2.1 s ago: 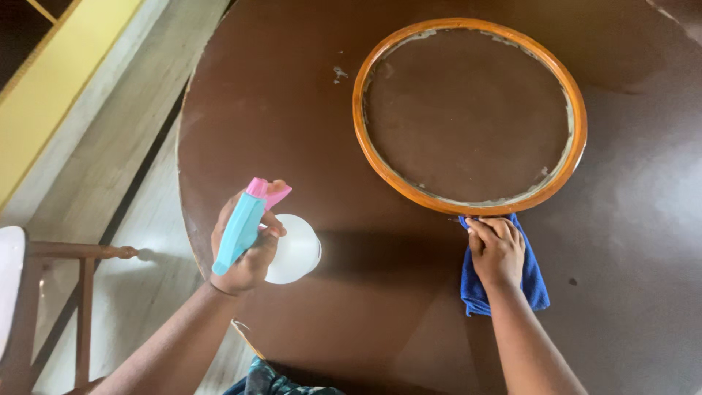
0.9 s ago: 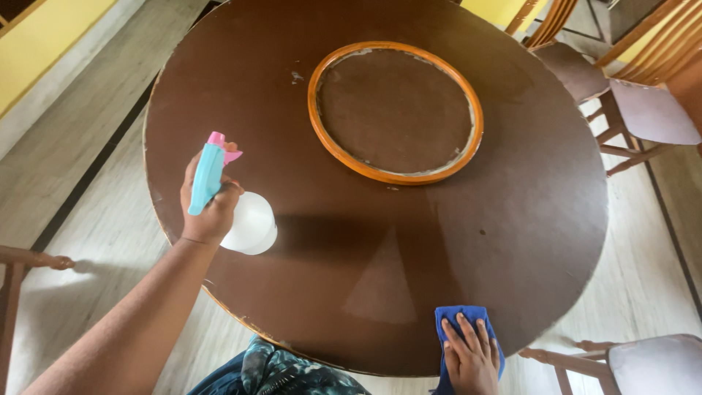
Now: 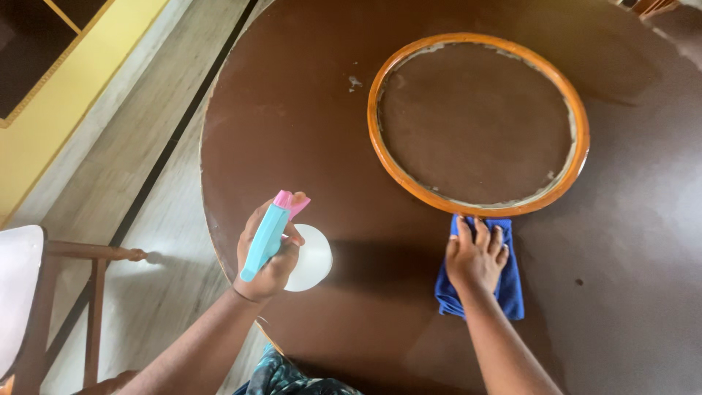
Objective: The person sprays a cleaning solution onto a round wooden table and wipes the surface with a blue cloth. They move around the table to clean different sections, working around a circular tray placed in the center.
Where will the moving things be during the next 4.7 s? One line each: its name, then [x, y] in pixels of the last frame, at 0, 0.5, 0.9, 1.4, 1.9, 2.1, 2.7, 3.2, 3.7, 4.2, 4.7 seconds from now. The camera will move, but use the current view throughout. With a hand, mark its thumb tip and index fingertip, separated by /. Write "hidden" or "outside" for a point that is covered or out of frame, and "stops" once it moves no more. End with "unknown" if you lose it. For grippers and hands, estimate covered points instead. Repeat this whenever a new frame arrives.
white spray bottle with blue and pink trigger head: [304, 255] [298, 241] [297, 244] [291, 255] [297, 245] [303, 242] [299, 249] [289, 272] [294, 285] [298, 279] [296, 249]
blue cloth: [480, 269] [376, 233] [382, 243] [497, 302] [503, 264] [487, 267] [421, 294] [409, 360] [514, 389] [514, 391] [490, 266]
left hand: [285, 246]/[283, 197] [287, 230]/[278, 191] [280, 235]/[277, 189] [269, 236]/[270, 199] [281, 229]/[280, 190] [290, 226]/[284, 188] [280, 232]/[280, 187] [266, 239]/[269, 196] [272, 248]/[272, 203] [280, 245]/[278, 199] [283, 237]/[278, 195]
right hand: [454, 236]/[461, 218] [346, 217]/[358, 190] [355, 226]/[358, 201] [474, 277]/[480, 253] [481, 236]/[483, 214] [468, 235]/[483, 219] [386, 276]/[399, 248] [374, 348]/[371, 318] [483, 358]/[489, 330] [484, 355]/[494, 328] [459, 246]/[453, 223]

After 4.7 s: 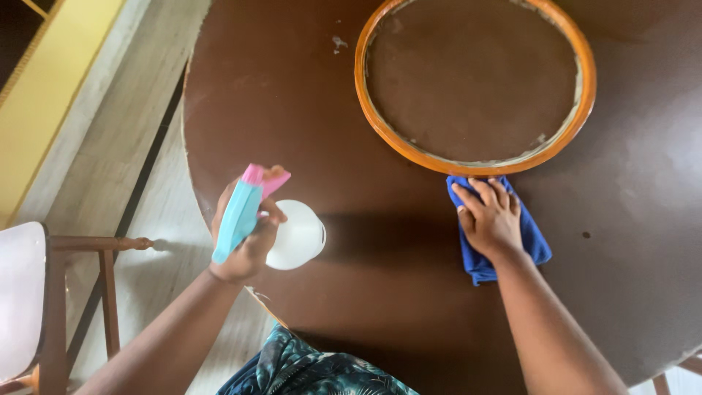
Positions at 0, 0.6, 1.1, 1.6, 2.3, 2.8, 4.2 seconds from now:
white spray bottle with blue and pink trigger head: [285, 232] [288, 213] [290, 221] [277, 246] [272, 258] [272, 230] outside
blue cloth: [497, 228] [443, 219] [397, 197] [473, 311] [504, 367] [466, 230] [476, 327]
left hand: [270, 220]/[257, 174] [277, 210]/[269, 169] [278, 214]/[277, 169] [253, 225]/[246, 182] [244, 238]/[238, 189] [255, 223]/[246, 175] [90, 390]/[65, 335]
right hand: [463, 211]/[456, 187] [420, 188]/[431, 165] [377, 188]/[374, 165] [445, 303]/[439, 274] [471, 364]/[463, 331] [443, 216]/[447, 189] [444, 315]/[450, 285]

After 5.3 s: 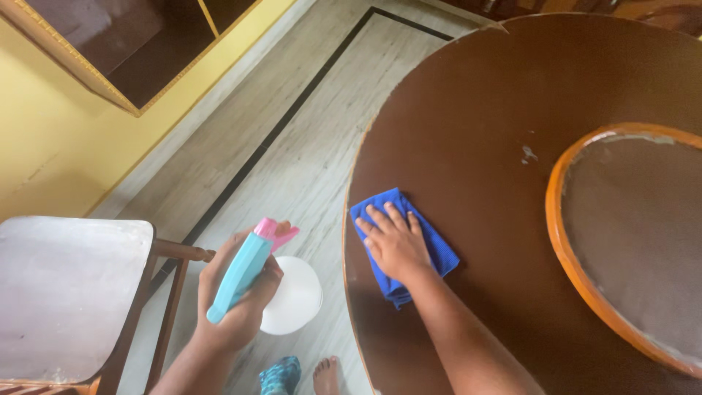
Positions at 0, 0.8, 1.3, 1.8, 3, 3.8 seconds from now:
white spray bottle with blue and pink trigger head: [282, 292] [245, 280] [233, 291] [259, 381] outside outside
blue cloth: [401, 245] [535, 150] [420, 135] [388, 291] outside outside
left hand: [270, 274]/[276, 230] [229, 261]/[232, 234] [219, 271]/[223, 244] [246, 344]/[241, 295] outside outside
right hand: [367, 240]/[359, 219] [522, 124]/[548, 126] [391, 139]/[390, 115] [357, 304]/[349, 276] outside outside

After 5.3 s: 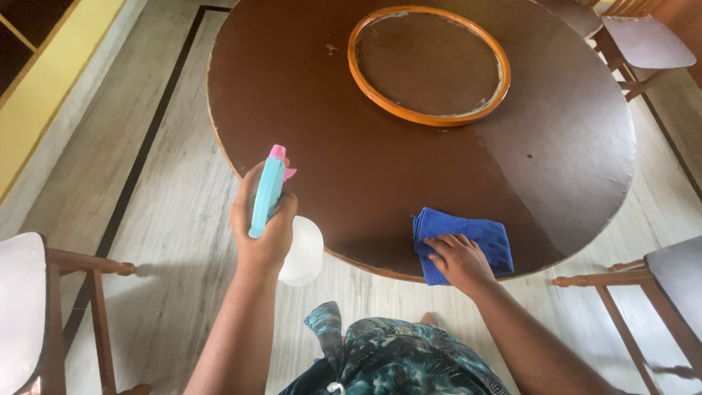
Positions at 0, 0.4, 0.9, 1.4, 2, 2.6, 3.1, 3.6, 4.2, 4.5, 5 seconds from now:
white spray bottle with blue and pink trigger head: [297, 244] [303, 244] [309, 249] [358, 233] [488, 206] [538, 204] [534, 208] [543, 204] [499, 221] [475, 227] [499, 239]
blue cloth: [462, 245] [460, 244] [456, 251] [477, 258] [543, 262] [603, 219] [604, 201] [591, 238] [534, 272] [531, 271] [556, 264]
left hand: [283, 199]/[279, 161] [289, 200]/[284, 163] [293, 204]/[285, 166] [343, 193]/[329, 158] [478, 172]/[474, 138] [527, 179]/[516, 146] [522, 183]/[510, 151] [537, 173]/[533, 140] [502, 186]/[507, 152] [479, 189]/[486, 155] [499, 201]/[504, 167]
right hand: [431, 257]/[428, 240] [452, 249]/[442, 234] [440, 292]/[431, 279] [438, 289]/[424, 258] [506, 271]/[505, 244] [588, 219]/[593, 199] [593, 192]/[601, 178] [577, 232]/[589, 216] [515, 270]/[532, 252] [515, 270]/[533, 251] [542, 261]/[553, 240]

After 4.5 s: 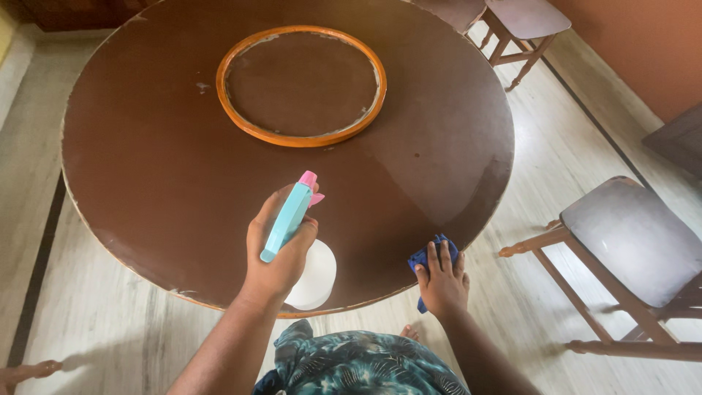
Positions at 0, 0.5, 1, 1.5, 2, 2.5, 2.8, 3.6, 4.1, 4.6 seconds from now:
white spray bottle with blue and pink trigger head: [311, 268] [341, 273] [423, 246] [419, 237] [408, 216] [405, 233] [403, 237] [428, 212] [435, 213] [435, 221]
blue cloth: [433, 264] [455, 251] [502, 213] [501, 174] [494, 200] [463, 244] [459, 253] [499, 179] [493, 183] [490, 225]
left hand: [307, 226]/[309, 186] [333, 232]/[331, 194] [410, 215]/[396, 186] [400, 215]/[377, 185] [393, 192]/[379, 166] [393, 197]/[385, 167] [393, 202]/[383, 172] [413, 192]/[396, 165] [414, 194]/[398, 162] [415, 197]/[398, 164]
right hand: [418, 267]/[432, 243] [441, 251]/[449, 227] [492, 212]/[495, 191] [491, 166]/[493, 151] [482, 198]/[488, 178] [449, 251]/[457, 227] [445, 264]/[447, 238] [490, 172]/[488, 157] [481, 191]/[475, 171] [454, 245]/[445, 217]

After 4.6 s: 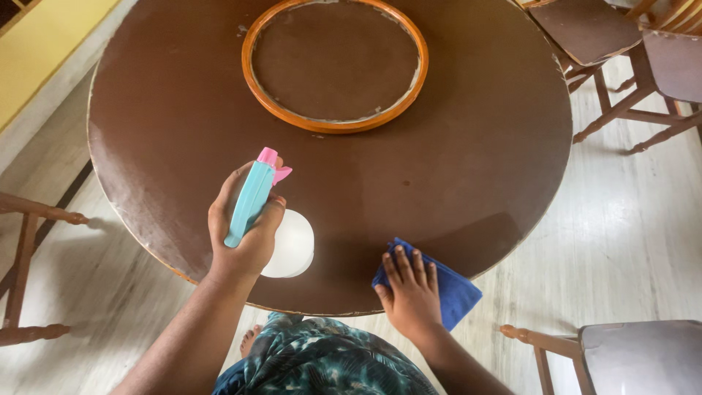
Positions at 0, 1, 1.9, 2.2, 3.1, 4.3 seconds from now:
white spray bottle with blue and pink trigger head: [285, 238] [262, 248] [246, 255] [233, 256] [241, 248] [271, 217]
blue cloth: [430, 285] [469, 254] [470, 258] [423, 288] [400, 281] [558, 256]
left hand: [272, 203]/[270, 162] [251, 208]/[247, 167] [238, 216]/[235, 176] [228, 215]/[226, 176] [236, 208]/[234, 171] [257, 183]/[249, 144]
right hand: [378, 285]/[388, 253] [435, 232]/[444, 212] [436, 247]/[444, 223] [378, 279]/[386, 252] [351, 277]/[356, 247] [600, 242]/[590, 237]

